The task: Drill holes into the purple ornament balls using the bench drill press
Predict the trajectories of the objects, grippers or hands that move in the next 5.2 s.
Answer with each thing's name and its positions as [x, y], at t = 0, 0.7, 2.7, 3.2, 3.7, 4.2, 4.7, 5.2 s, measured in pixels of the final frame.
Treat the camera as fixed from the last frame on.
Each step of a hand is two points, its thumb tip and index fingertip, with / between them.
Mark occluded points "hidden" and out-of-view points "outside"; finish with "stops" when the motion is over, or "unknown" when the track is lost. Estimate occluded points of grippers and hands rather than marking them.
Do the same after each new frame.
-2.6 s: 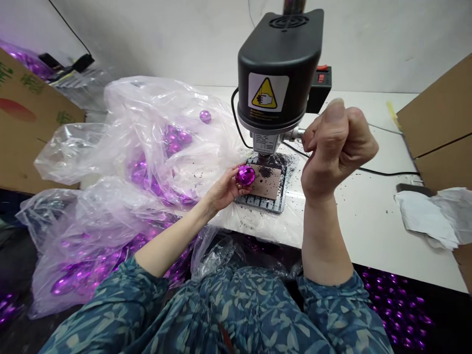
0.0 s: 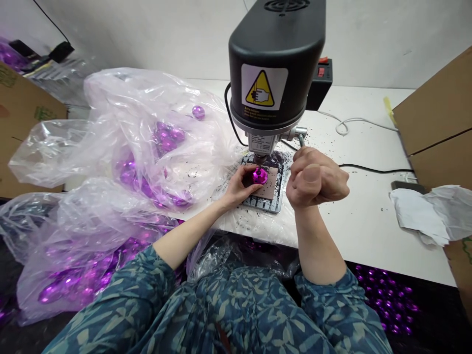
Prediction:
clear plastic bag of purple balls: [155, 139] [155, 139] hidden hidden [101, 77] [133, 134] stops
drill press feed lever: [302, 142] [301, 137] [297, 134] [300, 135] [302, 134] [298, 141] [301, 143] [298, 150]
right hand: [307, 167]/[302, 187] [368, 49]/[327, 130] [357, 71]/[323, 141] [349, 81]/[321, 146] [349, 90]/[321, 150] [348, 91]/[317, 151] [341, 99]/[316, 149] [338, 100]/[313, 146]

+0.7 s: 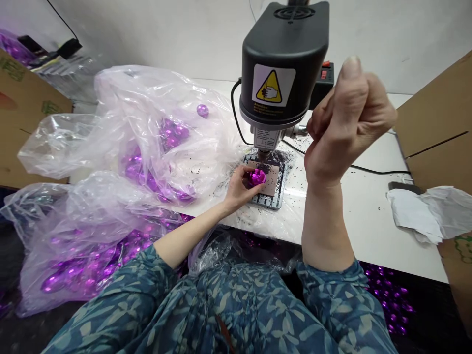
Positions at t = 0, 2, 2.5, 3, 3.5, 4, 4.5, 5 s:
purple ornament ball: hidden hidden hidden hidden hidden hidden [211, 159] [227, 180]
clear plastic bag of purple balls: [160, 136] hidden hidden [111, 72] [140, 128] stops
drill press feed lever: [307, 130] [303, 127] [306, 128] [307, 127] [304, 133] [306, 137] [303, 143] [302, 146]
right hand: [369, 51]/[331, 125] [359, 69]/[327, 136] [352, 78]/[324, 140] [352, 87]/[324, 144] [351, 87]/[320, 144] [344, 94]/[320, 144] [342, 96]/[317, 141] [342, 100]/[316, 138]

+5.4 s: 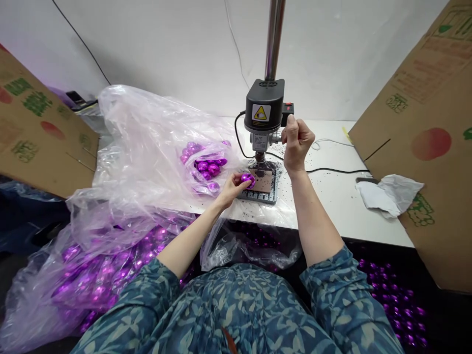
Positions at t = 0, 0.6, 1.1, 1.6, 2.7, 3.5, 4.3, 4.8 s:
purple ornament ball: [247, 180] [253, 172] [255, 174] [259, 176] [259, 175] [261, 233] hidden hidden
purple ornament ball: hidden hidden hidden hidden hidden hidden [222, 166] [248, 173]
left hand: [252, 179]/[244, 177] [254, 170]/[250, 168] [257, 175]/[253, 169] [260, 181]/[256, 171] [262, 180]/[256, 171] [258, 246]/[267, 243] [228, 172]/[224, 162] [248, 168]/[245, 167]
right hand: [291, 117]/[288, 140] [291, 118]/[289, 142] [291, 114]/[291, 141] [291, 112]/[292, 139] [281, 152]/[287, 168] [292, 107]/[292, 133] [292, 109]/[291, 136] [292, 114]/[292, 139]

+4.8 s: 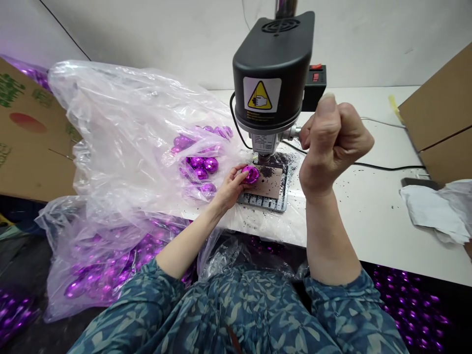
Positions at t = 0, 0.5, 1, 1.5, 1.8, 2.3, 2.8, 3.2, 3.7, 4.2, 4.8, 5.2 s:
purple ornament ball: [250, 175] [256, 172] [263, 176] stops
left hand: [250, 170]/[247, 166] [259, 174]/[255, 163] [268, 186]/[262, 169] stops
right hand: [326, 100]/[317, 146] [325, 105]/[321, 148] [327, 112]/[313, 150] [326, 116]/[312, 153] [307, 131]/[309, 168] [299, 160]/[303, 182] [311, 127]/[306, 166] [352, 47]/[330, 98] [393, 23]/[334, 94] [330, 82]/[316, 141] [302, 163]/[304, 184] [329, 77]/[310, 134]

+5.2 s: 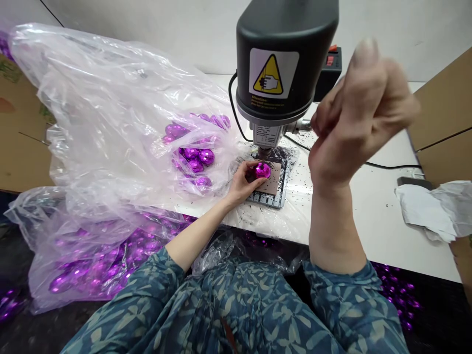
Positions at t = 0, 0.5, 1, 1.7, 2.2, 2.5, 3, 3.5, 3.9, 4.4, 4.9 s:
purple ornament ball: [263, 171] [267, 257] hidden hidden hidden hidden hidden hidden hidden hidden hidden
purple ornament ball: hidden hidden hidden [229, 183] [248, 166] [254, 167] [262, 171] [263, 171] [263, 172] [263, 171] [257, 186]
drill press feed lever: [310, 125] [307, 124] [304, 124] [309, 125] [313, 125] [313, 126] [315, 125] [311, 126] [308, 131] [307, 134] [308, 129]
left hand: [266, 178]/[258, 164] [269, 270]/[270, 265] [247, 211]/[246, 196] [231, 184]/[229, 171] [247, 163]/[244, 156] [254, 166]/[249, 159] [264, 180]/[259, 163] [265, 182]/[260, 164] [265, 182]/[260, 164] [265, 181]/[260, 165] [263, 197]/[256, 181]
right hand: [368, 53]/[323, 128] [373, 26]/[347, 82] [376, 21]/[332, 90] [387, 31]/[338, 108] [374, 51]/[342, 118] [376, 51]/[342, 119] [370, 57]/[329, 114] [341, 110]/[325, 162] [320, 145]/[315, 177] [299, 163]/[309, 186] [352, 68]/[329, 139]

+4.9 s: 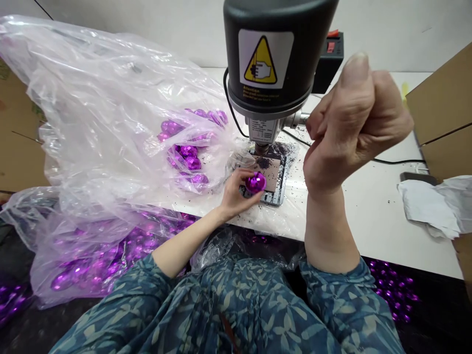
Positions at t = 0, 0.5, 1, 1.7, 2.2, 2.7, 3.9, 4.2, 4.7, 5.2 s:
purple ornament ball: hidden hidden [195, 161] [253, 166] [259, 169] [262, 167] [260, 170] [263, 256] hidden hidden
drill press feed lever: [306, 119] [299, 117] [302, 114] [312, 114] [312, 114] [313, 112] [308, 116] [302, 117] stops
left hand: [262, 193]/[255, 177] [256, 253]/[264, 246] [196, 167]/[197, 155] [255, 174]/[256, 158] [262, 177]/[259, 160] [267, 176]/[258, 160] [264, 176]/[254, 162] [264, 271]/[270, 257] [205, 157]/[206, 151] [214, 162]/[212, 149]
right hand: [358, 38]/[330, 130] [360, 62]/[326, 139] [363, 62]/[329, 144] [359, 70]/[331, 139] [366, 67]/[332, 142] [355, 81]/[328, 146] [347, 60]/[322, 140] unknown

